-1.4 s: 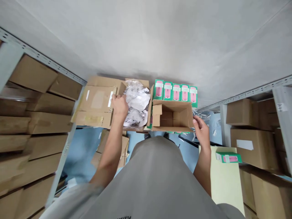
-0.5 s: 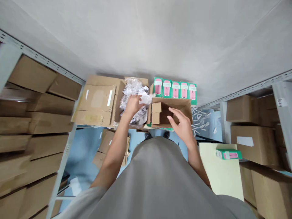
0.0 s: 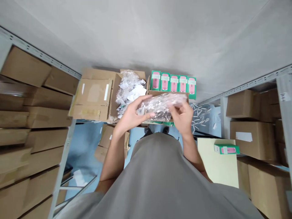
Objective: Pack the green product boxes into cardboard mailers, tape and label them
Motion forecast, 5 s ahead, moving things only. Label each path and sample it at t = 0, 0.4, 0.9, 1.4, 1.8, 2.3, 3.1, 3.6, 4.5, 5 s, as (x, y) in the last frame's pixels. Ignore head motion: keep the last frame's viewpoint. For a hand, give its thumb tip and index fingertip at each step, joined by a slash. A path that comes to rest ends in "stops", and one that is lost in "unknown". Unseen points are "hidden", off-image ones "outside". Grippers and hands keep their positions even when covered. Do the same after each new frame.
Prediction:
brown cardboard mailer box: (165, 109) (165, 109) (165, 109) (167, 107) (176, 120) (222, 167) (231, 182) (244, 191) (231, 176) (231, 176)
clear crumpled plastic wrap: (162, 105) (179, 106) (166, 104) (168, 109) (178, 120) (218, 167) (230, 182) (230, 182) hidden hidden
green and pink product box: (227, 149) (227, 149) (227, 149) (227, 149) (227, 149) (227, 149) (233, 150) (249, 156) (237, 184) (230, 175)
left hand: (155, 111)/(153, 100) (162, 104)/(163, 99) (155, 110)/(156, 100) (147, 109)/(145, 100) (154, 115)/(157, 106) (209, 151)/(213, 148) (226, 155)/(227, 146) (240, 162)/(238, 152) (227, 170)/(237, 172) (224, 162)/(230, 165)
right hand: (167, 103)/(165, 97) (189, 105)/(188, 98) (176, 106)/(179, 95) (185, 109)/(188, 104) (197, 134)/(195, 141) (235, 192)/(225, 189) (239, 206)/(233, 203) (257, 218)/(250, 211) (232, 196)/(246, 196) (223, 183)/(231, 181)

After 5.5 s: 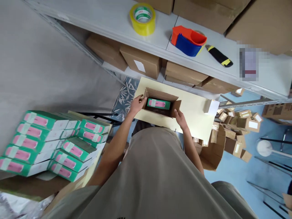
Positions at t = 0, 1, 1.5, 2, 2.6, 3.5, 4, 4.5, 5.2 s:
brown cardboard mailer box: (160, 103) (30, 184) (49, 166) (50, 167) (5, 193) stops
green and pink product box: (159, 104) (35, 182) (39, 177) stops
clear plastic wrap strip: hidden hidden hidden hidden outside outside outside outside (32, 179)
left hand: (145, 98)/(143, 97) outside outside outside outside (15, 216)/(22, 209) outside outside (31, 192)/(36, 182)

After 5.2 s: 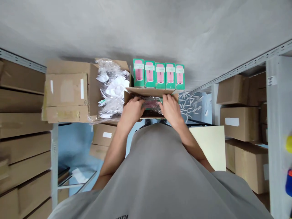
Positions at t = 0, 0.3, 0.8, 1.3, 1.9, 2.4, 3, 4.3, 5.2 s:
brown cardboard mailer box: (152, 102) (153, 103) (161, 114) (208, 145) (223, 163) (212, 154) (224, 163) (215, 156) (215, 164)
green and pink product box: (152, 105) (152, 105) (158, 110) (204, 140) (219, 158) (219, 158) (219, 158) hidden hidden
clear plastic wrap strip: (152, 103) (156, 103) (165, 115) (207, 148) (222, 165) (214, 156) (225, 164) hidden hidden
left hand: (143, 107)/(146, 102) (138, 105)/(138, 95) (138, 110)/(140, 106) (197, 133)/(193, 131) (218, 152)/(220, 147) (208, 154)/(212, 149) (223, 155)/(225, 150) (213, 145)/(213, 144) (214, 152)/(213, 151)
right hand: (160, 102)/(161, 98) (171, 106)/(175, 101) (181, 121)/(179, 128) (215, 159)/(210, 163) (226, 178)/(223, 174) unknown

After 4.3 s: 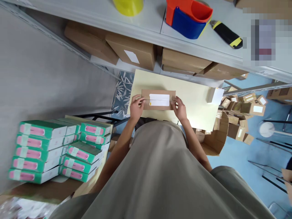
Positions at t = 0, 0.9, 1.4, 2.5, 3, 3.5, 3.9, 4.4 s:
brown cardboard mailer box: (159, 100) (169, 102) stops
left hand: (144, 100)/(145, 98) (153, 100)/(156, 98) stops
right hand: (172, 103)/(172, 100) (182, 105)/(181, 105) stops

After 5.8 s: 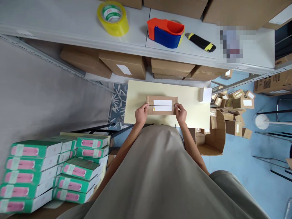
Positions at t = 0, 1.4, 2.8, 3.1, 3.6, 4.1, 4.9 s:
orange and blue tape dispenser: (166, 33) (158, 100) (171, 107) (168, 103) (167, 105) (167, 105) (190, 105)
left hand: (147, 106)/(150, 105) (154, 110)/(153, 110) (141, 101)/(141, 104) (143, 101)/(143, 104) (147, 102)/(146, 104) (157, 101)/(157, 94) (160, 101)/(155, 95)
right hand: (176, 105)/(174, 105) (153, 108)/(154, 104) (167, 110)/(177, 111) (163, 106)/(174, 106) (161, 108)/(171, 107) (161, 109)/(170, 108) (183, 109)/(189, 108)

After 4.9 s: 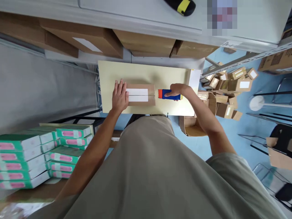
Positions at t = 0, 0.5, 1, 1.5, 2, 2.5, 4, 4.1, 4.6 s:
brown cardboard mailer box: (139, 95) (137, 94) (137, 94) (137, 95) (133, 88) stops
orange and blue tape dispenser: (170, 94) (175, 96) (175, 98) (175, 98) (175, 98) (175, 97) (166, 129) (172, 124) (167, 102)
left hand: (132, 92)/(128, 82) (130, 92)/(120, 82) (131, 95)/(124, 93) (121, 96)/(119, 94) (124, 103)/(123, 100) (139, 110)/(140, 110) (151, 125)/(151, 125) (147, 119)/(146, 119) (138, 99)/(139, 101)
right hand: (161, 100)/(170, 98) (172, 98)/(173, 98) (146, 94)/(154, 92) (150, 93)/(153, 94) (155, 104)/(155, 100) (172, 102)/(174, 100) (169, 133)/(174, 128) (172, 128)/(177, 122) (165, 106)/(170, 103)

